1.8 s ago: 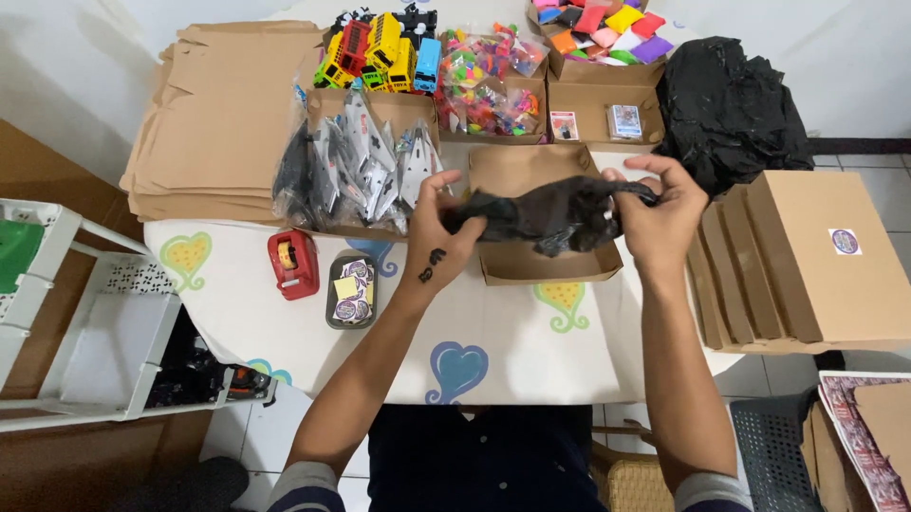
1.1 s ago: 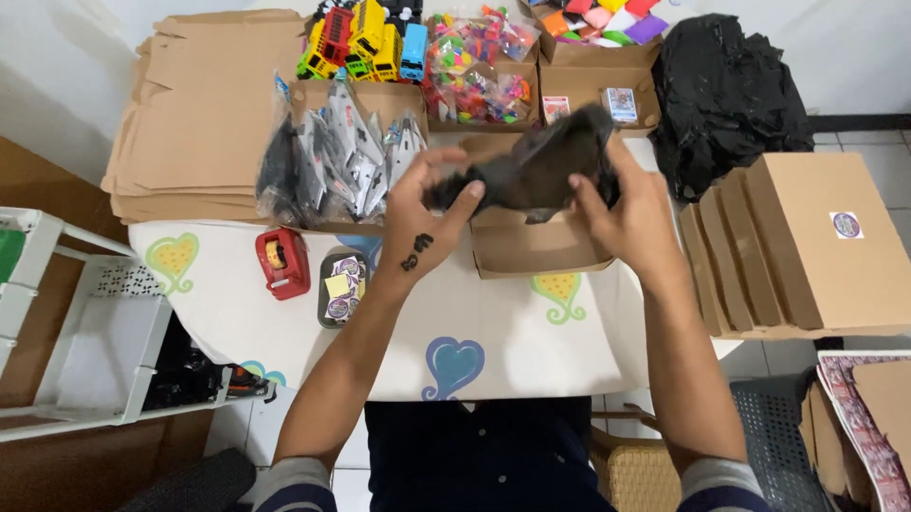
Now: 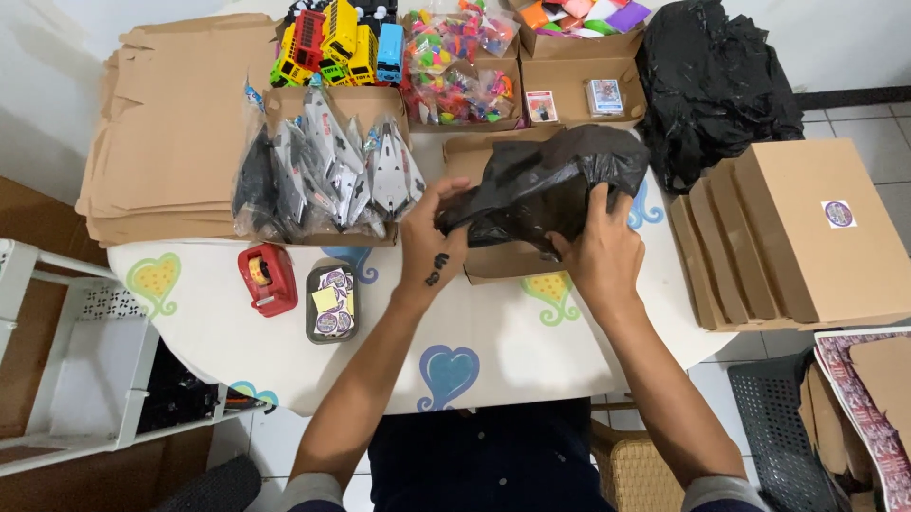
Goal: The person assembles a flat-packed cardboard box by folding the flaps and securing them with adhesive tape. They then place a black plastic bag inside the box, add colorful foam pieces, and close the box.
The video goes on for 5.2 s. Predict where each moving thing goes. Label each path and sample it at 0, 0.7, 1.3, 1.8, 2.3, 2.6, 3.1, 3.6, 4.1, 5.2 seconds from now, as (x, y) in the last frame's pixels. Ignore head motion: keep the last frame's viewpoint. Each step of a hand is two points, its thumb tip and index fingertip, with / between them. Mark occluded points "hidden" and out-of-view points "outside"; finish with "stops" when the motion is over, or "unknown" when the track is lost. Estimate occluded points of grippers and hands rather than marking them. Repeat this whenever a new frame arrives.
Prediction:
black plastic bag: (544, 185) (536, 182) (517, 158) (519, 148) (519, 148) (516, 152) (519, 152) (525, 158) (524, 176) (546, 196)
bunch of colorful foam pieces: (569, 7) (569, 7) (569, 7) outside outside outside outside (632, 37) outside (485, 210)
left hand: (458, 216)/(470, 178) (477, 232)/(480, 207) (469, 252)/(485, 207) (471, 236)/(484, 208) (474, 235)/(486, 209) (474, 236)/(487, 211) (475, 236)/(486, 210) (480, 238)/(490, 210) (479, 248)/(483, 210) (476, 231)/(459, 216)
right hand: (551, 242)/(598, 188) (601, 111)/(613, 120) (545, 7)/(551, 7) outside outside outside outside (591, 44)/(624, 28) outside (493, 187)/(481, 170)

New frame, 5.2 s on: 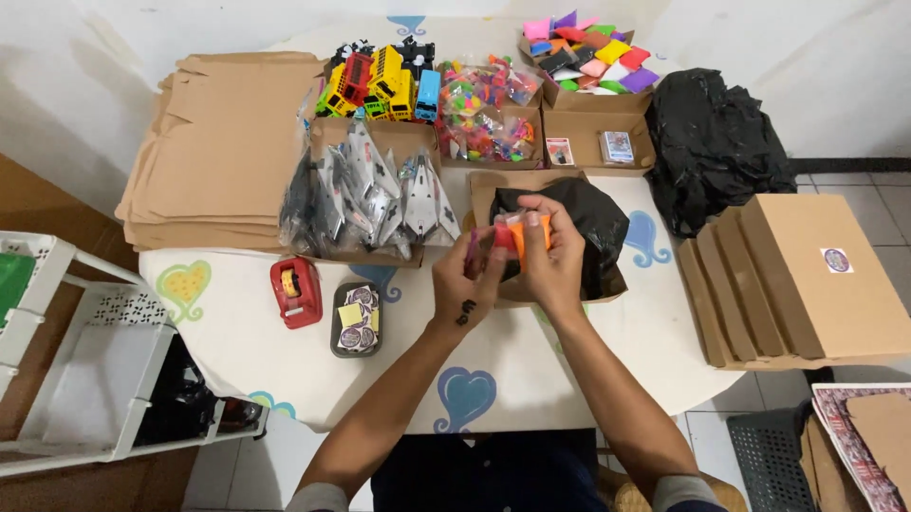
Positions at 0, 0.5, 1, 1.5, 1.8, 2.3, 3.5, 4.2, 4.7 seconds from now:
black plastic bag: (581, 220) (581, 220) (581, 220) (609, 244) (589, 306) (590, 283) (549, 265) (549, 263) (564, 261)
bunch of colorful foam pieces: (515, 236) (509, 252) (491, 238) (575, 271) (594, 264) (579, 259) (563, 265) (555, 268) (566, 274)
left hand: (511, 253)/(495, 238) (499, 252)/(505, 252) (485, 233)/(508, 233) (566, 264)/(593, 272) (583, 256)/(592, 272) (573, 269)/(561, 279) (556, 251)/(547, 256) (541, 277)/(533, 286) (540, 275)/(557, 275)
right hand: (530, 214)/(519, 199) (547, 235)/(529, 221) (577, 266)/(624, 244) (602, 280)/(608, 238) (626, 306)/(617, 230) (612, 305)/(606, 230) (582, 278)/(593, 241) (587, 280)/(595, 242) (596, 263)/(601, 229)

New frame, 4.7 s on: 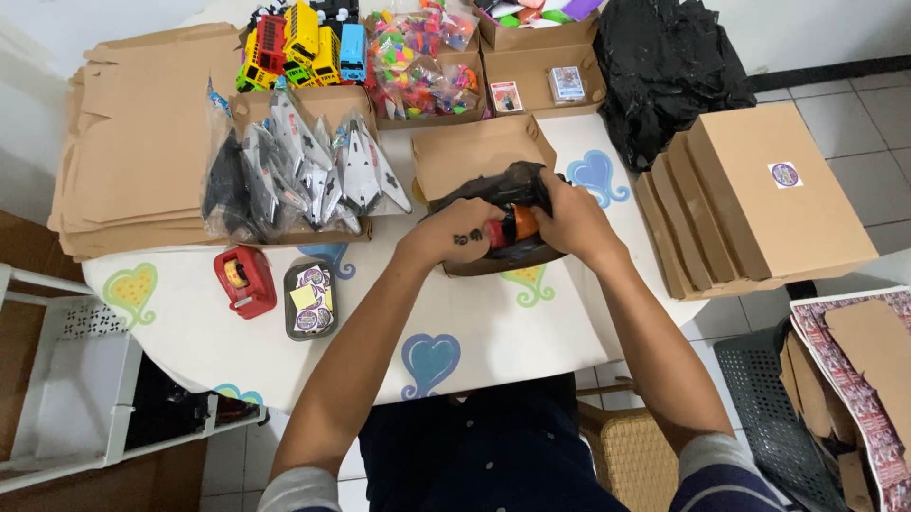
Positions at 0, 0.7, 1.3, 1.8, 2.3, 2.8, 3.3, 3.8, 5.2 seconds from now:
black plastic bag: (505, 213) (512, 207) (510, 211) (510, 203) (502, 233) (511, 247) (502, 250) (497, 231) (481, 238)
brown cardboard box with lid: (490, 196) (490, 196) (490, 196) (490, 196) (490, 196) (490, 196) (490, 196) (490, 196) (492, 221)
left hand: (486, 231)/(505, 228) (502, 223)/(509, 214) (450, 237)/(436, 203) (441, 195)/(427, 164) (466, 252)/(485, 191) (502, 221)/(502, 215) (493, 220)/(488, 233) (482, 229)/(482, 241) (427, 190)/(433, 192)
right hand: (536, 210)/(540, 175) (542, 249)/(560, 182) (549, 211)/(554, 171) (556, 203)/(576, 160) (525, 206)/(516, 182) (500, 228)/(496, 229) (505, 229)/(498, 222) (498, 213)/(498, 201) (511, 222)/(500, 213)

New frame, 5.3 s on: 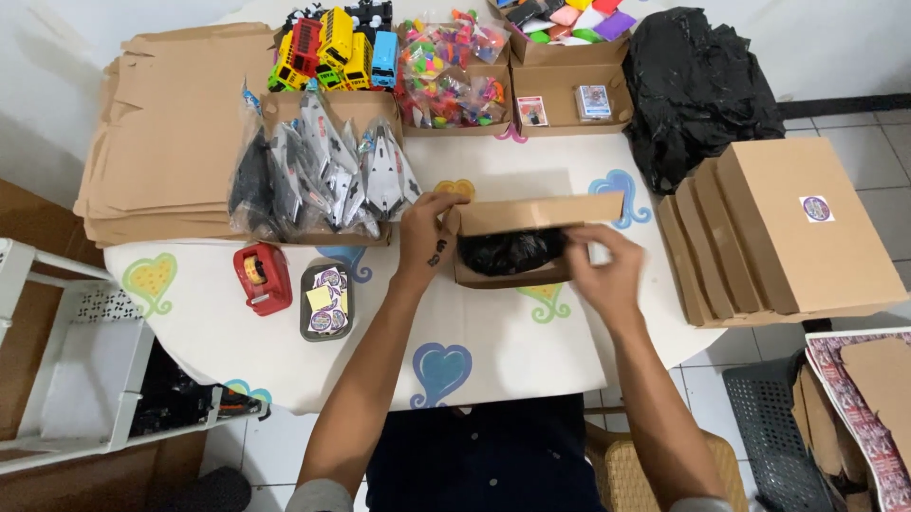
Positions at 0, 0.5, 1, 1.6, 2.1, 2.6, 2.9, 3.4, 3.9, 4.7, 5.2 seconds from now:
brown cardboard box with lid: (527, 239) (528, 245) (524, 243) (518, 235) (515, 230) (518, 230) (516, 229) (515, 229) (509, 235) (510, 262) (486, 265)
left hand: (451, 203)/(461, 202) (453, 255)/(471, 198) (447, 270)/(445, 234) (462, 275)/(445, 237) (457, 267)/(440, 243) (450, 265)/(439, 242) (454, 265)/(441, 245) (459, 264)/(455, 266) (460, 291)/(456, 245) (472, 273)/(476, 236) (354, 283)/(342, 253)
right hand: (574, 243)/(565, 240) (607, 242)/(598, 224) (585, 282)/(594, 221) (588, 274)/(587, 235) (569, 274)/(580, 242) (580, 282)/(586, 243) (561, 282)/(565, 240) (556, 279)/(555, 237) (529, 291)/(544, 245) (536, 285)/(544, 233) (521, 281)/(510, 257)

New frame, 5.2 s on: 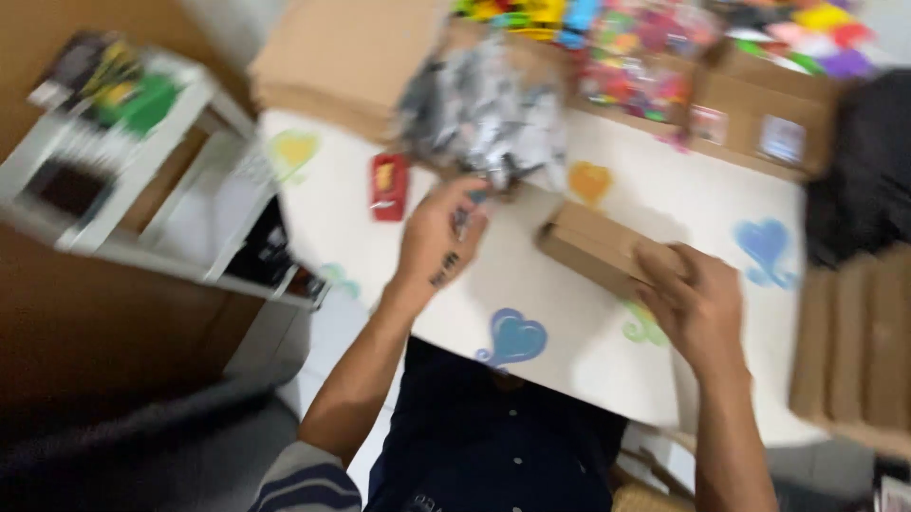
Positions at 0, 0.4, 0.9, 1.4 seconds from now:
left hand: (483, 218)/(485, 185) (363, 195)/(366, 203) (377, 184)/(379, 208) (377, 191)/(382, 204)

